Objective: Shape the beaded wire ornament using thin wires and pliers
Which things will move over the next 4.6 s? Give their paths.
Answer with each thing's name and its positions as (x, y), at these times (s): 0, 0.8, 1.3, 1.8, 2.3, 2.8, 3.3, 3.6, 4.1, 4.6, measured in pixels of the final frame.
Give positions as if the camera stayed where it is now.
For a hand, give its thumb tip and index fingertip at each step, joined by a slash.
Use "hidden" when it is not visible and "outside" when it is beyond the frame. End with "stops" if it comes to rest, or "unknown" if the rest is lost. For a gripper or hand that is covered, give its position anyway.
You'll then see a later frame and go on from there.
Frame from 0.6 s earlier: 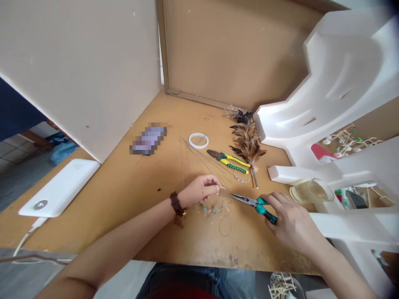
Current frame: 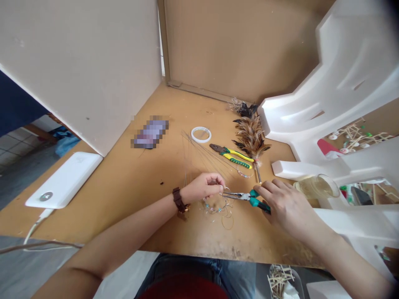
teal-handled needle-nose pliers: (252, 198) (253, 202) (253, 205) (254, 206) (263, 209) (265, 211) (267, 210) (258, 208) (253, 208) (251, 209)
beaded wire ornament: (216, 203) (216, 205) (218, 206) (219, 206) (226, 198) (230, 198) (224, 200) (224, 198) stops
left hand: (225, 190)/(223, 190) (226, 191)/(224, 191) (225, 190)/(223, 189) (226, 191)/(223, 191) (227, 188)/(225, 182) (227, 187)/(226, 191) stops
right hand: (265, 201)/(257, 196) (268, 208)/(260, 204) (267, 213)/(260, 207) (269, 214)/(264, 210) (275, 220)/(266, 214) (275, 221)/(266, 215) (277, 222)/(270, 208) (268, 219)/(263, 205) (261, 218)/(259, 204) (259, 218)/(259, 207)

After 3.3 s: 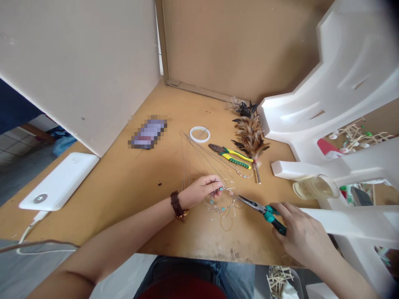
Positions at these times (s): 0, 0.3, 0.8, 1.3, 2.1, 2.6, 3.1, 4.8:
teal-handled needle-nose pliers: (266, 211) (257, 209) (252, 209) (250, 211) (255, 210) (253, 212) (253, 212) (259, 192)
beaded wire ornament: (223, 201) (222, 200) (221, 198) (221, 198) (222, 200) (222, 198) (222, 198) (217, 193)
left hand: (224, 184)/(221, 191) (226, 187)/(222, 194) (225, 187)/(222, 194) (224, 186)/(222, 193) (225, 186)/(222, 193) (226, 186)/(223, 193) (224, 185)/(222, 191) (219, 180)/(216, 184)
right hand: (277, 224)/(270, 209) (267, 221)/(262, 206) (260, 219)/(258, 205) (258, 219)/(258, 208) (263, 219)/(262, 204) (265, 222)/(263, 208) (261, 222)/(261, 210) unknown

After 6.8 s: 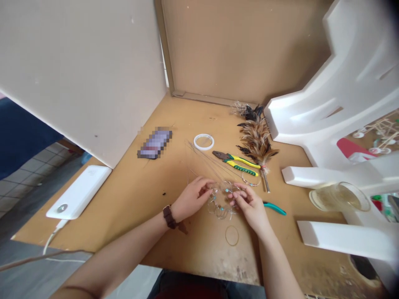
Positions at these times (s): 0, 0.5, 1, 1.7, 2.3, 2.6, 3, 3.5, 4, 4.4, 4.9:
beaded wire ornament: (221, 200) (223, 200) (224, 201) (222, 208) (220, 210) (215, 217) (218, 217) (219, 218) (218, 216) stops
left hand: (213, 190)/(217, 185) (214, 194)/(223, 184) (216, 194)/(225, 187) (219, 199)/(226, 189) (212, 208)/(223, 191) (211, 205)/(217, 203) (210, 229)/(226, 200) (219, 219)/(225, 201) (219, 224)/(225, 204) (210, 218)/(220, 197) (216, 220)/(222, 207)
right hand: (234, 193)/(234, 186) (235, 194)/(233, 182) (240, 198)/(232, 184) (230, 198)/(227, 200) (229, 199)/(226, 200) (221, 204)/(214, 201) (226, 203)/(220, 201) (227, 241)/(219, 200) (222, 218)/(219, 207) (226, 218)/(221, 200) (226, 218)/(218, 196)

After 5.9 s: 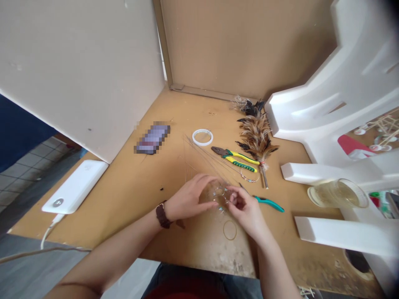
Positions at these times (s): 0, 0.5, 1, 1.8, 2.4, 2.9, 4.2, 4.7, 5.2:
beaded wire ornament: (219, 199) (219, 204) (219, 196) (221, 206) (219, 205) (221, 204) (221, 211) (216, 210) (238, 131)
left hand: (218, 206)/(220, 181) (220, 231)/(225, 180) (222, 215)/(223, 182) (224, 236)/(219, 174) (222, 232)/(224, 180) (224, 221)/(223, 179) (225, 231)/(233, 194) (226, 233)/(229, 194) (223, 209)/(224, 182)
right hand: (228, 202)/(225, 190) (226, 204)/(224, 195) (224, 208)/(231, 182) (215, 229)/(233, 178) (207, 218)/(221, 187) (215, 206)/(222, 193) (223, 208)/(221, 207) (219, 207)/(211, 200) (241, 128)/(237, 127)

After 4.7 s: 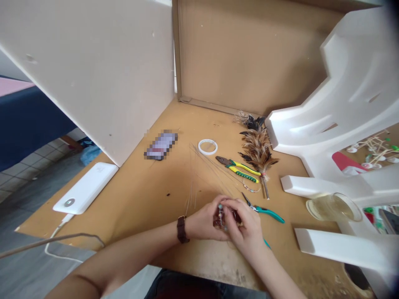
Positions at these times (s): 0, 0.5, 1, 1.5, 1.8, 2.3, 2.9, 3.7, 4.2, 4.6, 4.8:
beaded wire ornament: (222, 216) (242, 143) (233, 143) stops
short curved beaded wire: (251, 189) (251, 189) (251, 189) (251, 189) (251, 189) (251, 187) (258, 170) hidden hidden hidden hidden
long thin straight wire: hidden hidden hidden hidden hidden hidden hidden (211, 181) (218, 192) (209, 175) (202, 175)
left hand: (231, 239)/(234, 202) (228, 216)/(229, 191) (225, 215)/(232, 196) (225, 223)/(221, 226) (217, 235)/(213, 237) (217, 229)/(209, 230) (218, 242)/(206, 243) (217, 242)/(207, 242) (217, 223)/(207, 230) (217, 207)/(217, 212) (212, 202)/(213, 206)
right hand: (226, 212)/(220, 206) (245, 141)/(241, 140) (235, 139)/(234, 135) (236, 175)/(235, 176) (261, 183)/(257, 183) (258, 190)/(256, 186) (263, 174)/(263, 181) (227, 198)/(225, 197) (230, 210)/(225, 208) (219, 222)/(214, 225) (218, 218)/(214, 222)

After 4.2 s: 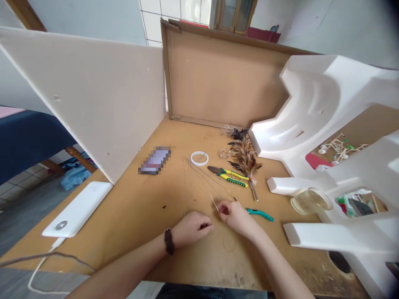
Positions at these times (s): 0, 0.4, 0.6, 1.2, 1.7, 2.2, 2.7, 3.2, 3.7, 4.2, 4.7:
long thin straight wire: (211, 198) (202, 183) (196, 183) (191, 174) (188, 169) (191, 167) (193, 169) (209, 157) (219, 179) (222, 171) (212, 175)
left hand: (213, 227)/(204, 235) (211, 211)/(212, 216) (207, 206)/(207, 211) (198, 197)/(200, 197) (196, 194)/(199, 195) (197, 194)/(201, 195) (198, 194)/(200, 194) (217, 193)/(216, 191) (211, 197)/(214, 196) (215, 200)/(215, 200) (214, 198)/(211, 200)
right hand: (224, 214)/(219, 213) (214, 225)/(210, 229) (213, 221)/(210, 226) (225, 195)/(224, 199) (209, 152)/(212, 153) unknown

